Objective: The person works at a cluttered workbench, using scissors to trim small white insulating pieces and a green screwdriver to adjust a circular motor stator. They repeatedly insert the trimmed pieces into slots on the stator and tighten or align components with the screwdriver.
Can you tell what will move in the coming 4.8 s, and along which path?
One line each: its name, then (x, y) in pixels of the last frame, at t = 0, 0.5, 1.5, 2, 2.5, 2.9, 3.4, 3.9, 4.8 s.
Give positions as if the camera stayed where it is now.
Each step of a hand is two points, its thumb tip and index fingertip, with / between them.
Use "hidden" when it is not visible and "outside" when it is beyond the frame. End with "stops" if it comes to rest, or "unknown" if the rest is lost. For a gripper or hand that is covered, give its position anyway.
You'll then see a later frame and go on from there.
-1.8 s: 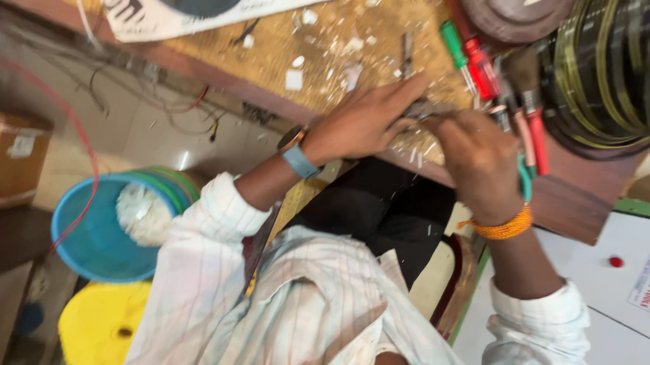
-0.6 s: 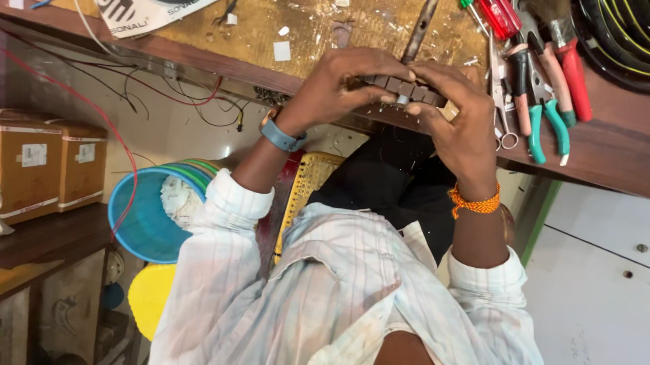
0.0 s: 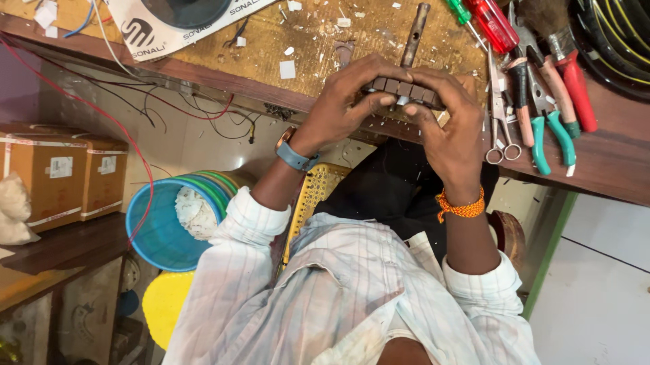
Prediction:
circular motor stator with shaft: (402, 90) (400, 96) (404, 91) (406, 95) (404, 111) (403, 117) (399, 113) (402, 106) (402, 81)
green-handled screwdriver: (463, 17) (463, 17) (463, 17) (463, 17) (463, 17) (463, 17) (463, 17) (463, 17) (585, 18)
left hand: (395, 102)/(402, 77) (394, 105)/(400, 82) (407, 117)/(400, 76) (412, 111)/(399, 82) (408, 122)/(398, 95) (401, 131)/(395, 104) (400, 132)/(390, 110) (404, 119)/(387, 99) (399, 92)/(400, 61)
right hand: (402, 107)/(412, 78) (409, 113)/(412, 74) (411, 111)/(423, 75) (414, 104)/(425, 70) (421, 126)/(428, 84) (421, 130)/(422, 103) (418, 129)/(420, 101) (460, 93)/(452, 67) (583, 18)/outside

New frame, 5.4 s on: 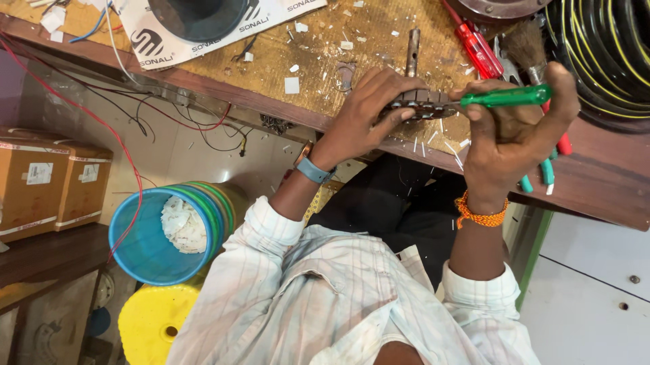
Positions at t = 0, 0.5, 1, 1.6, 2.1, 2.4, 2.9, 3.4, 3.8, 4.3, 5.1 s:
circular motor stator with shaft: (414, 103) (409, 103) (414, 103) (421, 101) (418, 104) (418, 102) (420, 108) (410, 100) (405, 98) (405, 109) (402, 110)
green-handled screwdriver: (487, 98) (466, 103) (465, 113) (501, 138) (440, 141) (480, 173) (494, 124) (525, 157) (506, 127) (486, 122) (467, 121)
left hand: (414, 112)/(419, 82) (420, 118)/(420, 83) (422, 117)/(420, 92) (428, 117)/(427, 65) (419, 113)/(408, 87) (421, 115)/(402, 81) (423, 121)/(411, 95) (411, 104)/(412, 77) (401, 106)/(394, 81) (403, 118)/(405, 93) (408, 123)/(409, 95)
right hand: (471, 99)/(545, 78) (454, 104)/(504, 89) (454, 111)/(503, 96) (489, 126)/(541, 135) (427, 127)/(458, 135) (462, 166)/(499, 175) (474, 113)/(512, 115) (506, 150)/(546, 134) (486, 123)/(592, 94) (465, 118)/(539, 92) (448, 121)/(488, 94)

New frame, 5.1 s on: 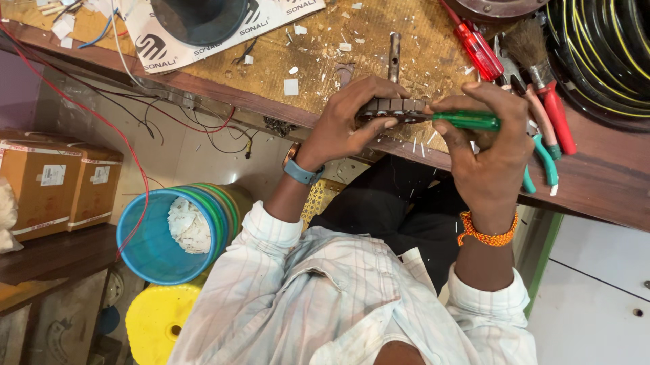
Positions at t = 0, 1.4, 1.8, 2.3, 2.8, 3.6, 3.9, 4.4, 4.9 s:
circular motor stator with shaft: (392, 108) (386, 106) (385, 111) (385, 117) (388, 111) (389, 113) (385, 114) (385, 119) (384, 140)
green-handled screwdriver: (454, 119) (485, 133) (480, 131) (459, 129) (447, 141) (449, 134) (501, 154) (491, 149) (497, 130)
left hand: (399, 122)/(399, 94) (387, 115)/(385, 95) (385, 121)/(381, 100) (396, 131)/(393, 104) (396, 118)/(393, 102) (395, 125)/(393, 100) (392, 125)/(388, 96) (399, 135)/(390, 105) (378, 147)/(377, 132)
right hand: (435, 119)/(471, 90) (469, 124)/(515, 113) (470, 124)/(514, 115) (444, 129)/(483, 113) (426, 134)/(458, 121) (431, 133)/(460, 123) (489, 142)/(533, 141) (484, 139)/(522, 141) (487, 126)/(530, 105)

